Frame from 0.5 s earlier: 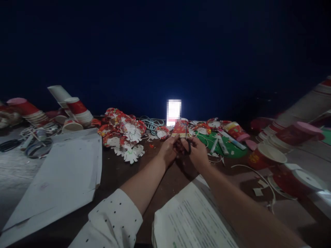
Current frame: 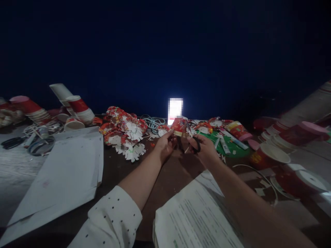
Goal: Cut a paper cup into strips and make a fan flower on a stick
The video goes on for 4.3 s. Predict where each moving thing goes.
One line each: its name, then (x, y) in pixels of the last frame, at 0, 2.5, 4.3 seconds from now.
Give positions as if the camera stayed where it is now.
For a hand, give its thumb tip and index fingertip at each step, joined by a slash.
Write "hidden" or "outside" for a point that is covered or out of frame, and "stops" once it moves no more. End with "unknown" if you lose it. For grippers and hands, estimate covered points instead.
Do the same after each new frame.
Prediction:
black-handled scissors: (191, 140) (186, 144) (183, 144)
left hand: (174, 130)/(173, 131) (183, 132)/(183, 137) (173, 130)/(172, 130)
right hand: (187, 138)/(192, 142) (181, 142)/(183, 141) (178, 145)/(180, 146)

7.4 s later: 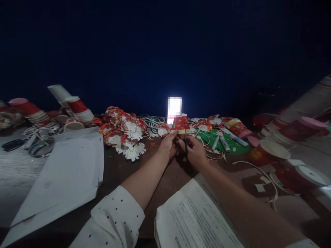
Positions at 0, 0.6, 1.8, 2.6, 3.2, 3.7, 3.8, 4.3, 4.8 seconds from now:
left hand: (179, 130)/(178, 134) (181, 129)/(181, 135) (177, 129)/(176, 130) (182, 129)/(182, 133) (183, 131)/(182, 136) (176, 128)/(177, 132) (175, 129)/(174, 130) (174, 130)/(173, 130) unknown

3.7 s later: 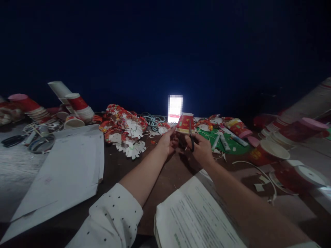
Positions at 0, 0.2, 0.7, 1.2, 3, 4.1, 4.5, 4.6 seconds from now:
black-handled scissors: (191, 138) (189, 138) (187, 141) (184, 142) (186, 141) (188, 138) stops
right hand: (186, 136)/(185, 139) (185, 137)/(185, 140) (180, 141)/(180, 140) (178, 142)/(179, 142) (180, 139)/(180, 138) (184, 136)/(184, 141) stops

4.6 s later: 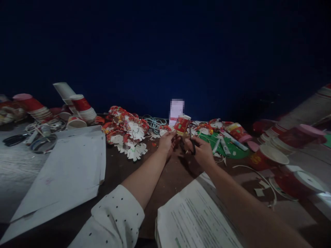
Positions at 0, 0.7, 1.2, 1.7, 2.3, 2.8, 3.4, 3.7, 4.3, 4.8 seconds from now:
black-handled scissors: (191, 140) (182, 146) (184, 145) (185, 146) (186, 144) (187, 144) (188, 143) (188, 142) (191, 141) (191, 141)
left hand: (178, 130)/(176, 132) (179, 130)/(176, 133) (182, 130)/(179, 135) (182, 131)/(179, 135) (184, 132)/(181, 136) (185, 134)/(183, 137) unknown
right hand: (185, 139)/(187, 144) (178, 149)/(178, 147) (180, 146)/(179, 146) (181, 146)/(180, 146) (181, 144)/(181, 146) (183, 143)/(182, 146) (183, 143)/(182, 145) (184, 141)/(184, 146) (185, 140)/(188, 145) (185, 140)/(187, 146)

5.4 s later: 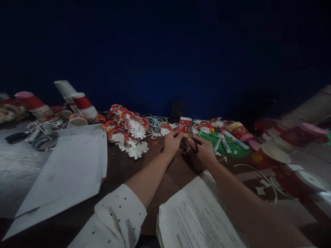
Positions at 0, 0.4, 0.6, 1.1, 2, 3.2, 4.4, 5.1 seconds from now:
red patterned paper cup: (184, 127) (186, 127) (185, 128) (186, 127) (185, 128) (185, 128) (179, 122) (182, 123)
black-handled scissors: (192, 139) (192, 140) (193, 140) (192, 140) (193, 139) (194, 139) (184, 145) (185, 144)
left hand: (183, 133)/(184, 134) (185, 133)/(183, 136) (185, 133)/(183, 136) (185, 132)/(183, 135) (186, 133)/(183, 136) (185, 133)/(182, 136) (177, 128)/(176, 130) (181, 130)/(180, 132)
right hand: (188, 139)/(187, 142) (188, 138)/(187, 142) (188, 138)/(189, 144) (187, 138)/(187, 144) (188, 138)/(190, 146) (188, 138)/(192, 146) (178, 148)/(178, 148) (181, 146)/(179, 147)

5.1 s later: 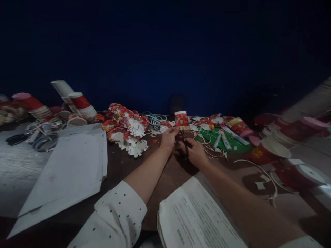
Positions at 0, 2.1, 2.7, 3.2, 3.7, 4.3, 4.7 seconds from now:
red patterned paper cup: (182, 121) (182, 122) (182, 124) (185, 125) (189, 128) stops
right hand: (180, 143)/(179, 144) (181, 144)/(180, 145) (181, 144)/(179, 145) (182, 142)/(181, 144) (184, 139)/(183, 143) stops

